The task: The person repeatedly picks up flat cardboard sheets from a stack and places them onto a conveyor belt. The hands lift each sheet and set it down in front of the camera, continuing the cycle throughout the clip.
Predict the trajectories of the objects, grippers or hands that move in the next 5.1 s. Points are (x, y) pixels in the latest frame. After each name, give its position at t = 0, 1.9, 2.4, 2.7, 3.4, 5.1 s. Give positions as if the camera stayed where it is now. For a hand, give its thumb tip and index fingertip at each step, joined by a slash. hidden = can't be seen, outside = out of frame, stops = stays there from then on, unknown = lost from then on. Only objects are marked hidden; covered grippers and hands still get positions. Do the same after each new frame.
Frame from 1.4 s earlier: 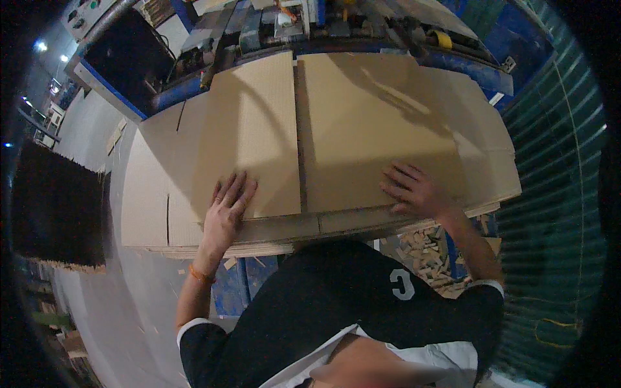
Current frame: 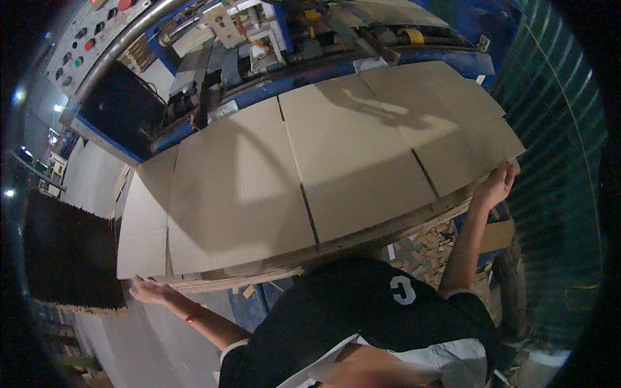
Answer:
flat cardboard box blank: (306, 160) (286, 71) hidden hidden hidden hidden
flat cardboard box blank: hidden (312, 173) (312, 173) (310, 171) (295, 155) (294, 85)
left hand: (132, 273)/(134, 273) (234, 142)/(225, 115) (163, 257)/(152, 275) (157, 259)/(149, 278) (101, 260)/(101, 253) (240, 142)/(234, 115)
right hand: (502, 166)/(511, 163) (373, 120)/(369, 101) (477, 169)/(490, 161) (480, 162)/(491, 154) (489, 147)/(500, 147) (360, 123)/(356, 101)

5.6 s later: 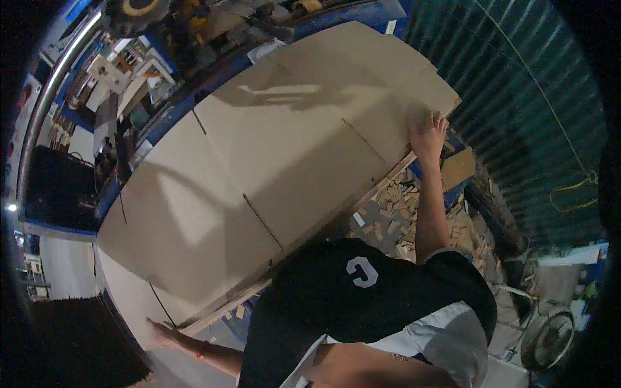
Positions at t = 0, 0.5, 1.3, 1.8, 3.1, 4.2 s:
flat cardboard box blank: (247, 170) (227, 171) (235, 178) (210, 124) hidden hidden
flat cardboard box blank: hidden (279, 236) (279, 236) (279, 236) (233, 192) (246, 176)
left hand: (151, 315)/(144, 320) (120, 343)/(119, 340) (211, 278)/(208, 254) (182, 204)/(170, 181) (145, 308)/(140, 324) (209, 287)/(204, 267)
right hand: (411, 121)/(430, 109) (433, 88)/(436, 80) (344, 199)/(323, 194) (300, 128)/(285, 101) (437, 89)/(444, 80) (343, 204)/(322, 192)

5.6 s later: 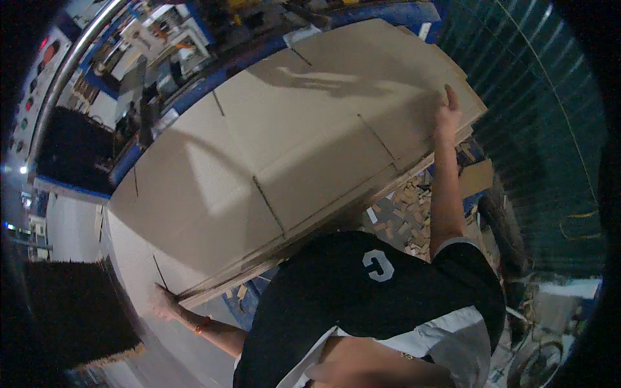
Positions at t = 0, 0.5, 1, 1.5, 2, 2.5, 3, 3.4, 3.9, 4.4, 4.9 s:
flat cardboard box blank: (262, 155) (262, 155) (257, 148) (264, 171) (265, 152) (234, 95) (232, 34) hidden hidden hidden hidden
flat cardboard box blank: hidden hidden (267, 161) (267, 161) (267, 161) (267, 161) (267, 161) (267, 161) (240, 165) (253, 181) (258, 170)
left hand: (153, 285)/(150, 303) (153, 278)/(142, 292) (139, 290)/(137, 301) (172, 283)/(161, 273) (212, 250)/(212, 226) (180, 179)/(173, 154) (136, 258)/(120, 264) (138, 280)/(138, 297) (111, 322)/(110, 315) (124, 306)/(121, 298) (225, 268)/(225, 245)
right hand: (439, 94)/(450, 86) (451, 100)/(455, 95) (469, 48)/(468, 41) (383, 206)/(368, 195) (362, 201)/(341, 169) (309, 117)/(298, 89) (419, 102)/(437, 86) (429, 114)/(452, 105) (445, 89)/(459, 80) (486, 96)/(495, 78) (373, 203)/(357, 190)

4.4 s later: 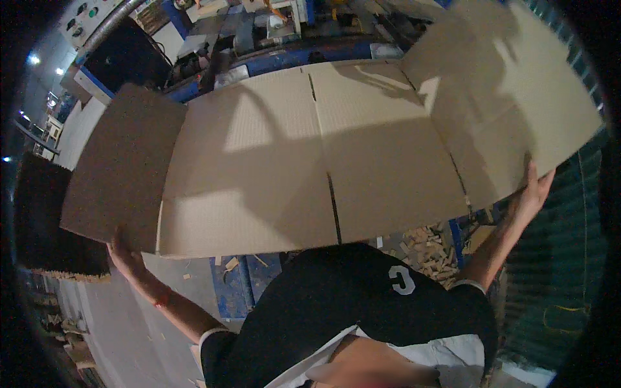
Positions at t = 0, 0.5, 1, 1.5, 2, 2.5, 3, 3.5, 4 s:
flat cardboard box blank: (325, 155) (315, 152) (307, 107) (325, 51) hidden hidden hidden hidden hidden
flat cardboard box blank: hidden (276, 161) (276, 161) (276, 161) (276, 161) (278, 166) (307, 147) (331, 149) (330, 141)
left hand: (117, 230)/(117, 223) (243, 231)/(255, 208) (244, 170)/(245, 140) (257, 101)/(248, 78) (179, 213)/(158, 235) (141, 209)/(133, 207) (138, 217)/(132, 214) (244, 219)/(252, 197) (247, 215)/(255, 188)
right hand: (526, 163)/(537, 151) (402, 221)/(393, 203) (390, 161)/(383, 125) (386, 87)/(389, 72) (423, 107)/(423, 92) (505, 160)/(507, 156) (533, 141)/(550, 130) (408, 215)/(402, 212) (419, 219)/(409, 192)

